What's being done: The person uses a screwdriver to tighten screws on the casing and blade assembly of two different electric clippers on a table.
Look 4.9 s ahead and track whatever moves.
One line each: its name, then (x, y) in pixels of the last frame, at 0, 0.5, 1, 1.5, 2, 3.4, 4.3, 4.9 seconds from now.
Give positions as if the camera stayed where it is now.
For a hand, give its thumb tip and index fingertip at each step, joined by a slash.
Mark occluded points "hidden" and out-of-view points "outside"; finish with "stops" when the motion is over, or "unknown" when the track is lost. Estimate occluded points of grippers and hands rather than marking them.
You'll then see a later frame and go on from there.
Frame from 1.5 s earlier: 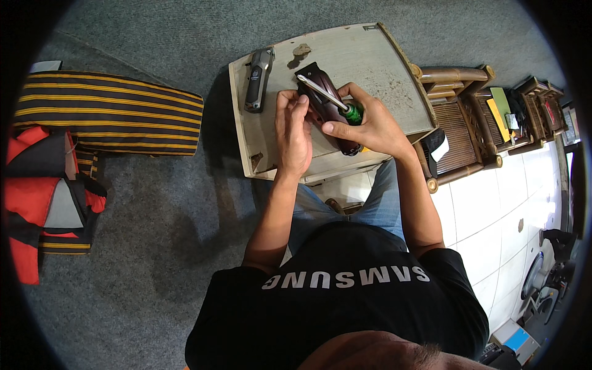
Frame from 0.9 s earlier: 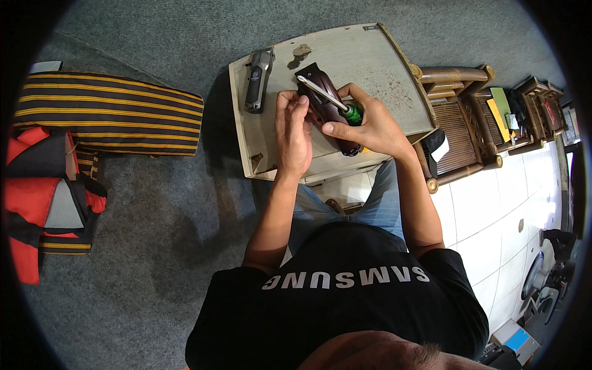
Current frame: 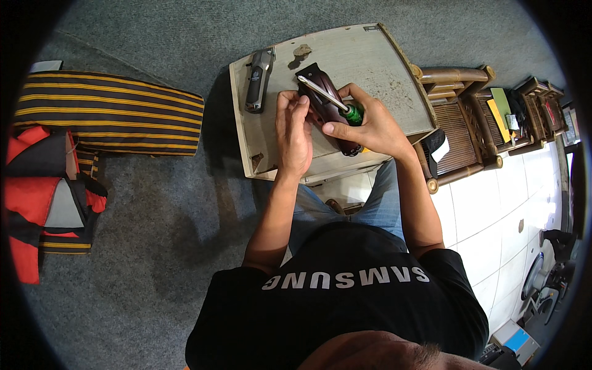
dark maroon hair clipper: (329, 108) (330, 108) (333, 105) (337, 104) (335, 105) (314, 123) (290, 127) (291, 127)
green-handled screwdriver: (346, 108) (346, 108) (355, 102) (363, 99) (361, 103) (364, 84) (360, 104) (368, 83)
left hand: (303, 97)/(306, 99) (302, 97)/(306, 99) (307, 99)/(307, 100) (310, 98)/(313, 98) (312, 98)/(313, 99) (308, 94)/(310, 96) (298, 98)/(284, 87) (299, 98)/(285, 87)
right hand: (322, 134)/(337, 102) (322, 134)/(337, 103) (331, 123)/(336, 104) (339, 113)/(336, 106) (339, 116)/(340, 113) (376, 103)/(372, 85) (374, 115)/(366, 103) (386, 99)/(380, 81)

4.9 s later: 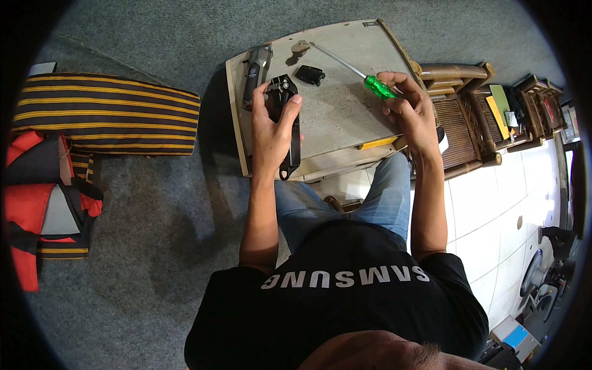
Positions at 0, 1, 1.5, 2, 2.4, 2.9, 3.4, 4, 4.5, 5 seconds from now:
green-handled screwdriver: (367, 80) (376, 86) (374, 87) (374, 86) (373, 87) (373, 89) (373, 89) (375, 91) (372, 88) (371, 87)
left hand: (297, 95)/(282, 84) (315, 96)/(297, 83) (317, 98)/(300, 82) (315, 100)/(296, 82) stops
right hand: (386, 96)/(379, 78) (414, 81)/(410, 76) (409, 83)/(406, 77) (407, 87)/(409, 79) (402, 87)/(410, 79) (415, 91)/(412, 79) (414, 91)/(419, 91) (424, 92)/(419, 85) (417, 91)/(411, 83) (421, 89)/(406, 84)

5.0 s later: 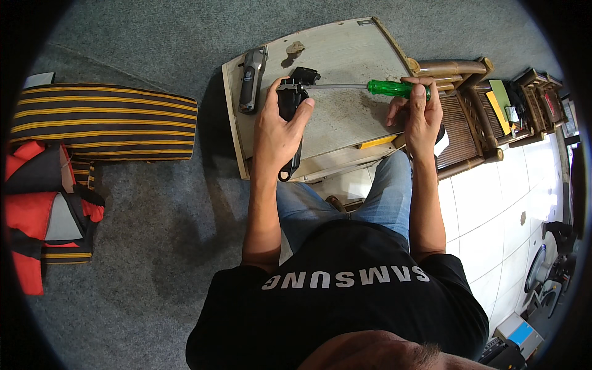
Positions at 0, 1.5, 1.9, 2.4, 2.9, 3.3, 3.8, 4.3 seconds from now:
green-handled screwdriver: (367, 86) (367, 90) (364, 91) (352, 92) (358, 73) (354, 75) stops
left hand: (312, 102)/(291, 84) (310, 101)/(291, 84) (309, 100)/(289, 84) (294, 98)/(279, 86) (299, 103)/(281, 93) (292, 103)/(279, 98) (275, 94)/(278, 99) (298, 97)/(283, 97)
right hand: (418, 86)/(402, 82) (417, 101)/(420, 84) (406, 85)/(406, 96) (380, 88)/(375, 89) (374, 91)/(374, 77) (372, 91)/(373, 78) (372, 90)/(374, 78) (367, 88)/(371, 73)

